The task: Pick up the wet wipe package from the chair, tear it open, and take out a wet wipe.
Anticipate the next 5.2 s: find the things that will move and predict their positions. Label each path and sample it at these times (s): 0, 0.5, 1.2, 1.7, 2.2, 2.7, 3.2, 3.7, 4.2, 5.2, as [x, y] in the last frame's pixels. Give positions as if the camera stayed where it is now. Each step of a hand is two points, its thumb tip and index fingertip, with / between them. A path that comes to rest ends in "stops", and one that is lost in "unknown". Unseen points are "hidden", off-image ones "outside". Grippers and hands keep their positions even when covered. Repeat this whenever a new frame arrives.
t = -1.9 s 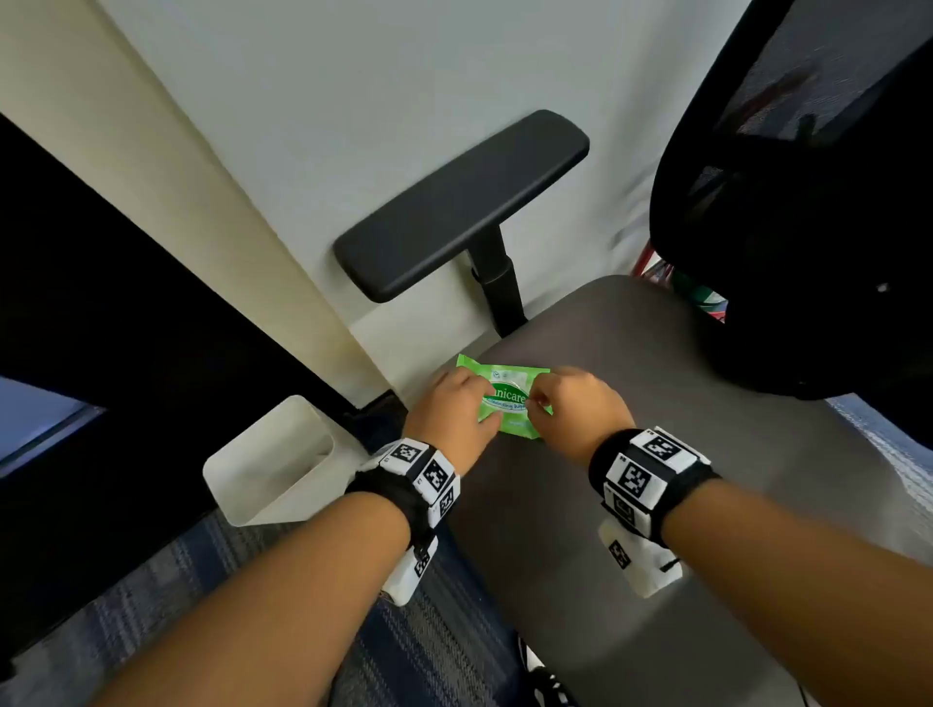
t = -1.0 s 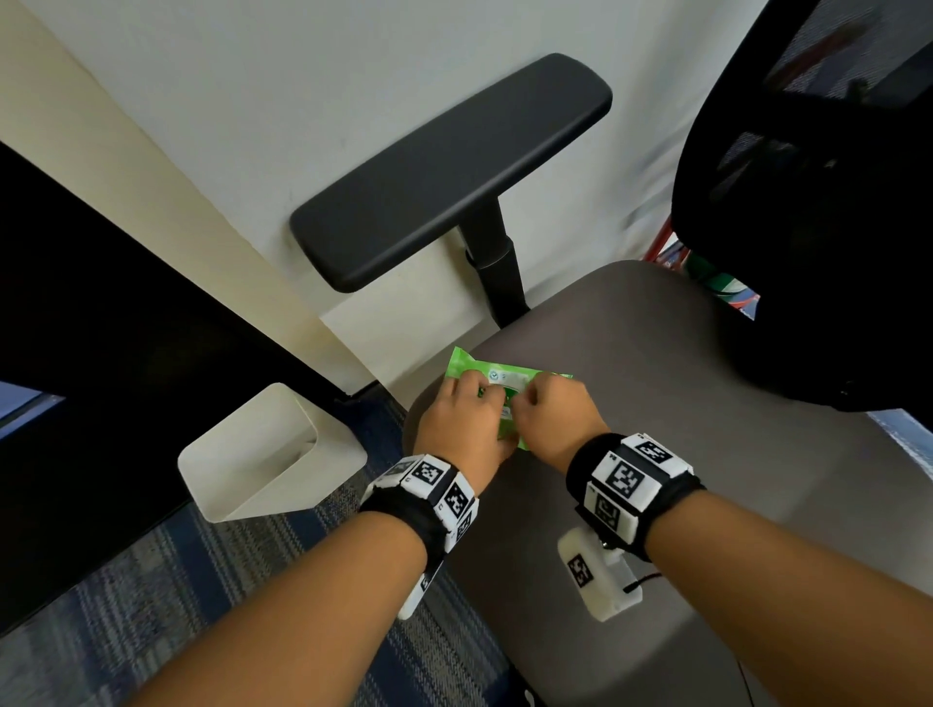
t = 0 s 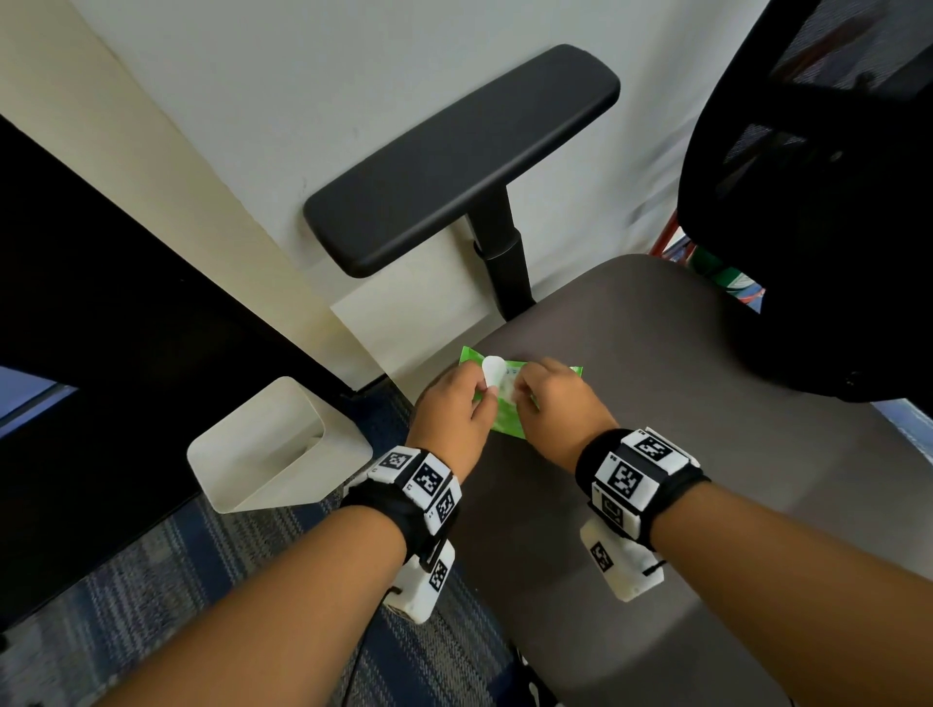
white wet wipe: hidden [521, 393] [522, 390] [523, 389] [522, 386] [526, 393] [526, 385] [530, 401] [545, 422] [530, 370]
left hand: [494, 389]/[482, 395] [496, 389]/[485, 398] [499, 388]/[486, 396] [496, 389]/[484, 396] [497, 390]/[484, 398] [498, 388]/[485, 398] [500, 387]/[489, 394] [506, 392]/[496, 399] [523, 414]/[532, 398] [527, 454]/[549, 412]
right hand: [521, 389]/[523, 393] [502, 407]/[518, 383] [522, 385]/[526, 384] [509, 399]/[529, 385] [535, 406]/[536, 421] [542, 442]/[546, 426] [540, 446]/[540, 446] [547, 441]/[550, 434] [555, 430]/[562, 432] [539, 374]/[561, 391]

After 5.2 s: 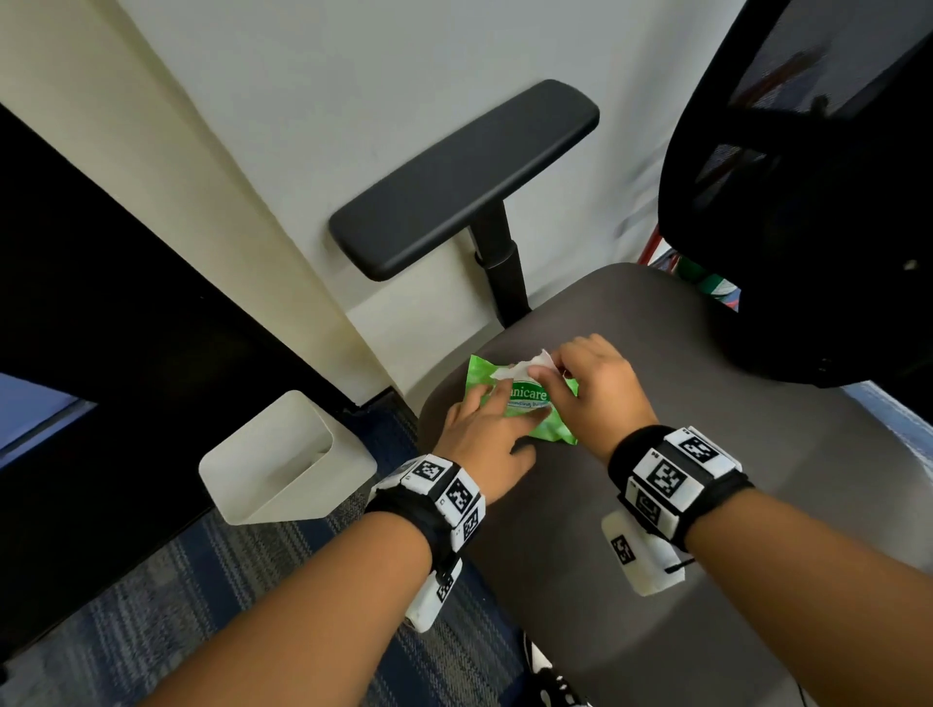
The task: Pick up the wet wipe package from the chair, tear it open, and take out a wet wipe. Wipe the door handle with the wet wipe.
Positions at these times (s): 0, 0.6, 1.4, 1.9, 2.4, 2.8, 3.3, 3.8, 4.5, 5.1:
green wet wipe package: [522, 399] [467, 440] [467, 440] hidden hidden hidden hidden hidden hidden hidden
white wet wipe: [531, 366] [363, 316] hidden hidden hidden hidden hidden hidden hidden hidden
left hand: [531, 445]/[550, 407] [361, 315]/[339, 281] unknown
right hand: [539, 370]/[560, 384] [379, 307]/[423, 324] unknown

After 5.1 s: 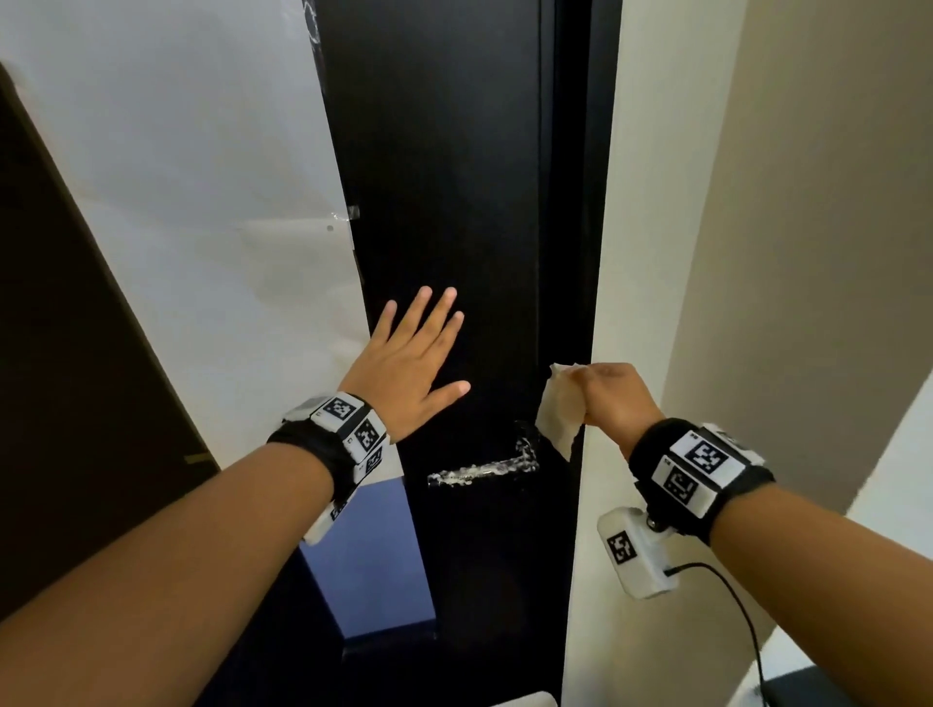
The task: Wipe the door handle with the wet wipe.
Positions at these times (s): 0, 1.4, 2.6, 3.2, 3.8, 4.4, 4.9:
white wet wipe: [560, 408] [501, 451] [507, 454] [518, 477] [500, 463] [518, 487] [498, 491]
right hand: [571, 375]/[555, 388] [498, 438]/[504, 455] [502, 446]/[508, 475] [511, 434]/[522, 474] [505, 483]/[501, 454] [550, 497]/[500, 454] [515, 491]/[486, 458]

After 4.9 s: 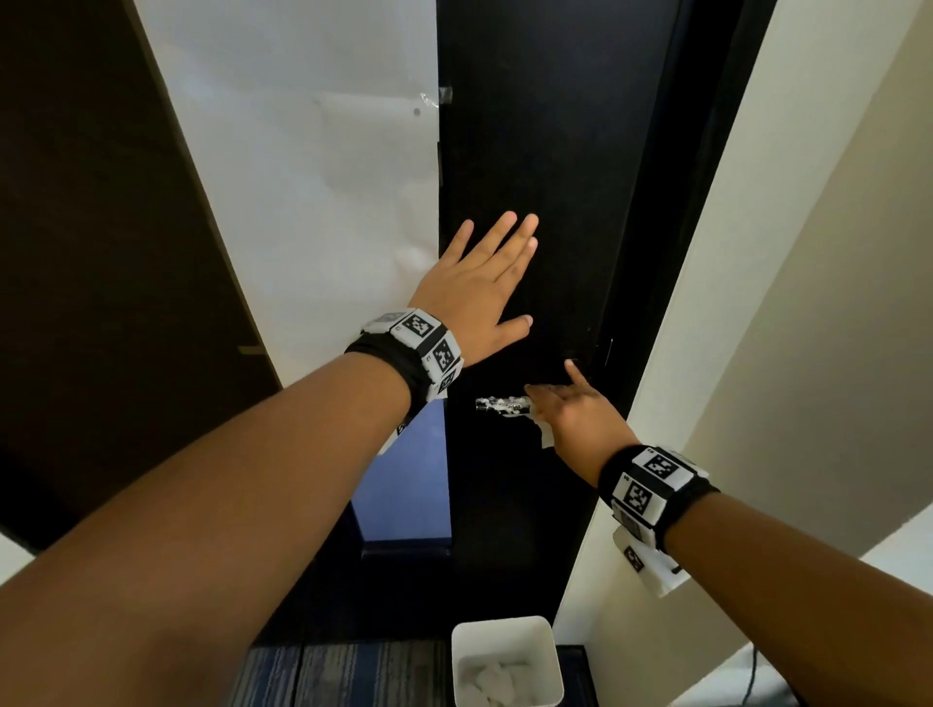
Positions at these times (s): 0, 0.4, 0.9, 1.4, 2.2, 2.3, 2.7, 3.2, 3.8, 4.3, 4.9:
white wet wipe: [542, 426] [504, 423] [470, 420] [466, 419] [550, 375] [548, 379] [543, 401] [538, 403] [529, 410] [533, 428] [540, 423]
left hand: [528, 317]/[529, 242] [525, 316]/[529, 243] [525, 315]/[529, 242] [525, 313]/[530, 242] [534, 407]/[545, 405] [530, 399]/[525, 385] [503, 394]/[517, 399] [506, 404]/[508, 411] [528, 397]/[483, 354] [536, 422]/[495, 337] [540, 416]/[509, 335]
right hand: [560, 428]/[535, 392] [525, 419]/[495, 382] [491, 419]/[465, 392] [462, 390]/[455, 370] [556, 334]/[552, 356] [550, 339]/[547, 361] [547, 351]/[551, 384] [550, 371]/[547, 383] [536, 386]/[531, 379] [531, 416]/[527, 377] [541, 424]/[528, 414]

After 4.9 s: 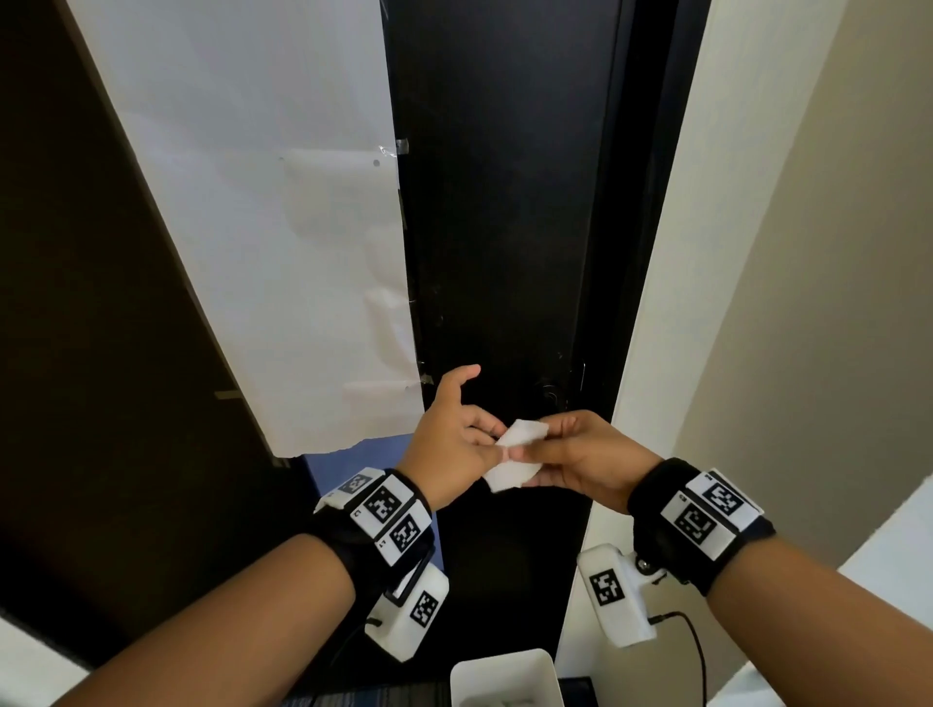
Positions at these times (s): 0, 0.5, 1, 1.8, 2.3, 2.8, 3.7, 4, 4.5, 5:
white wet wipe: [515, 453] [564, 361] [532, 415] [456, 434] [455, 441] [454, 448] [560, 404] [561, 436] [553, 448] [505, 453]
left hand: [513, 446]/[479, 367] [510, 400]/[500, 352] [491, 403]/[475, 354] [484, 391]/[480, 355] stops
right hand: [515, 454]/[502, 444] [589, 359]/[570, 344] [544, 429]/[526, 412] [469, 446]/[458, 440] [457, 459]/[454, 452] [485, 482]/[474, 466] [567, 403]/[555, 394] [562, 416]/[551, 411] [561, 446]/[555, 442] [512, 454]/[512, 435]

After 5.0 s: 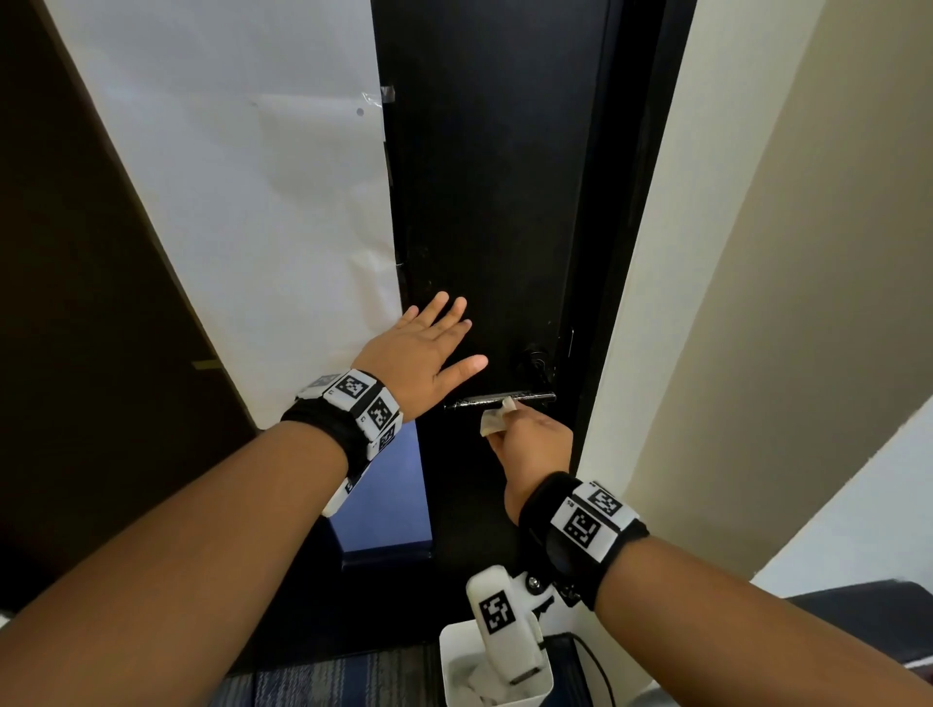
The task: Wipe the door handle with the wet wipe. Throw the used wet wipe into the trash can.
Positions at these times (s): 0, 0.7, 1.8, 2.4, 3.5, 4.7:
white wet wipe: [496, 418] [422, 424] [458, 415] hidden [499, 462] [496, 568]
left hand: [480, 359]/[470, 318] [474, 356]/[470, 319] [429, 364]/[432, 342] [430, 365]/[432, 344] [441, 389]/[438, 360] [444, 553]/[447, 542]
right hand: [503, 419]/[502, 401] [433, 425]/[412, 408] [464, 404]/[456, 407] [437, 426]/[436, 419] [511, 459]/[486, 448] [501, 544]/[492, 541]

